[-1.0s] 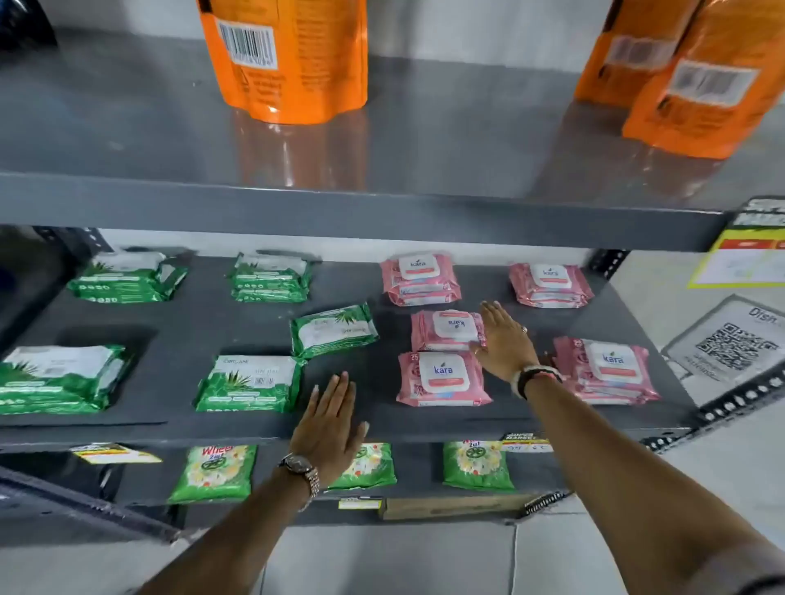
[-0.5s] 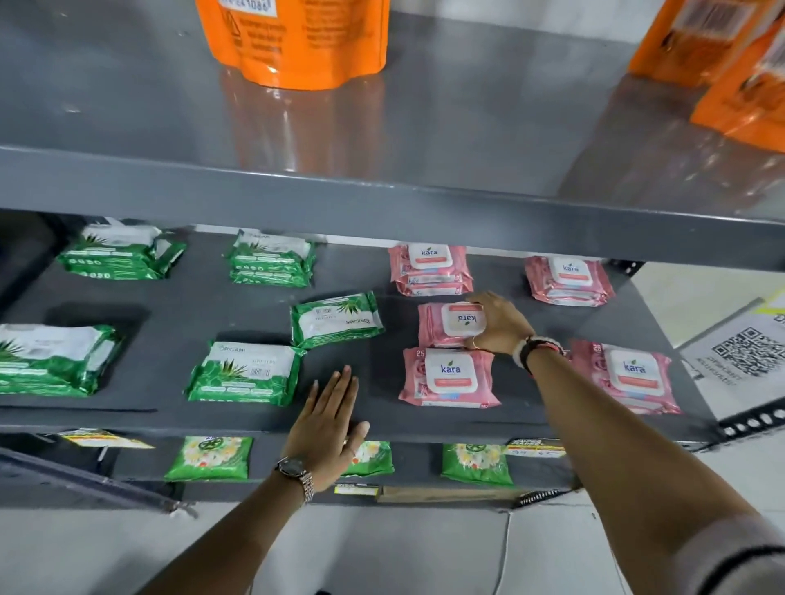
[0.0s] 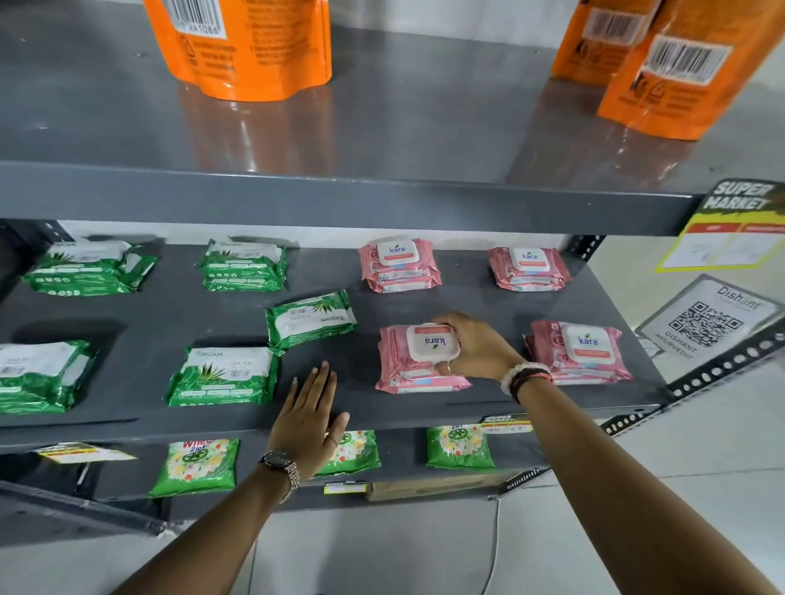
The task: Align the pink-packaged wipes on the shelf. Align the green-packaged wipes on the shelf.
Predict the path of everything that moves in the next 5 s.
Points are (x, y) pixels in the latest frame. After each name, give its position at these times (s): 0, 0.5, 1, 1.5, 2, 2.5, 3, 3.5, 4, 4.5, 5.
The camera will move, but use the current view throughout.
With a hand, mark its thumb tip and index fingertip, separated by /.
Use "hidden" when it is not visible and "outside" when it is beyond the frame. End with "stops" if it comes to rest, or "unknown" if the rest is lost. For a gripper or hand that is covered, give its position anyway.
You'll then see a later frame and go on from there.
green aloe wipes pack: (312, 319) (312, 319) (312, 319) (312, 319) (312, 319) (303, 321) (295, 314) (217, 365) (215, 361) (215, 372) (209, 360)
left hand: (342, 413)/(329, 378) (342, 412)/(328, 381) (344, 405)/(329, 382) (342, 414)/(329, 380) (343, 414)/(328, 380) (157, 399)/(137, 364) (142, 416)/(134, 385) (140, 419)/(136, 390) (139, 415)/(136, 393) (141, 421)/(136, 392) (143, 421)/(138, 393)
right hand: (437, 373)/(434, 326) (403, 343)/(439, 316) (456, 343)/(405, 322) (420, 361)/(427, 315) (420, 375)/(431, 324) (324, 346)/(310, 295) (298, 341)/(296, 290) (213, 391)/(212, 328) (183, 353)/(240, 324) (234, 383)/(208, 333) (185, 387)/(225, 343)

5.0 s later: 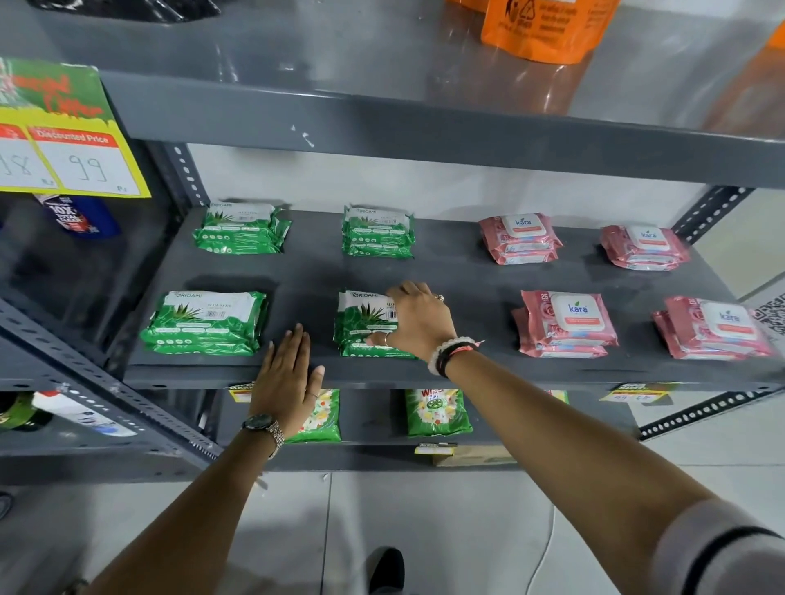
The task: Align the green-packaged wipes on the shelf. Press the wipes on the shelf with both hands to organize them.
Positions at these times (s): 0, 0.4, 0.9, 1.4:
left hand: (319, 367)/(303, 343) (358, 333)/(337, 297) (422, 337)/(398, 300) (428, 340)/(401, 299)
right hand: (367, 338)/(392, 300) (415, 305)/(445, 268) (555, 315)/(566, 287) (550, 312)/(564, 287)

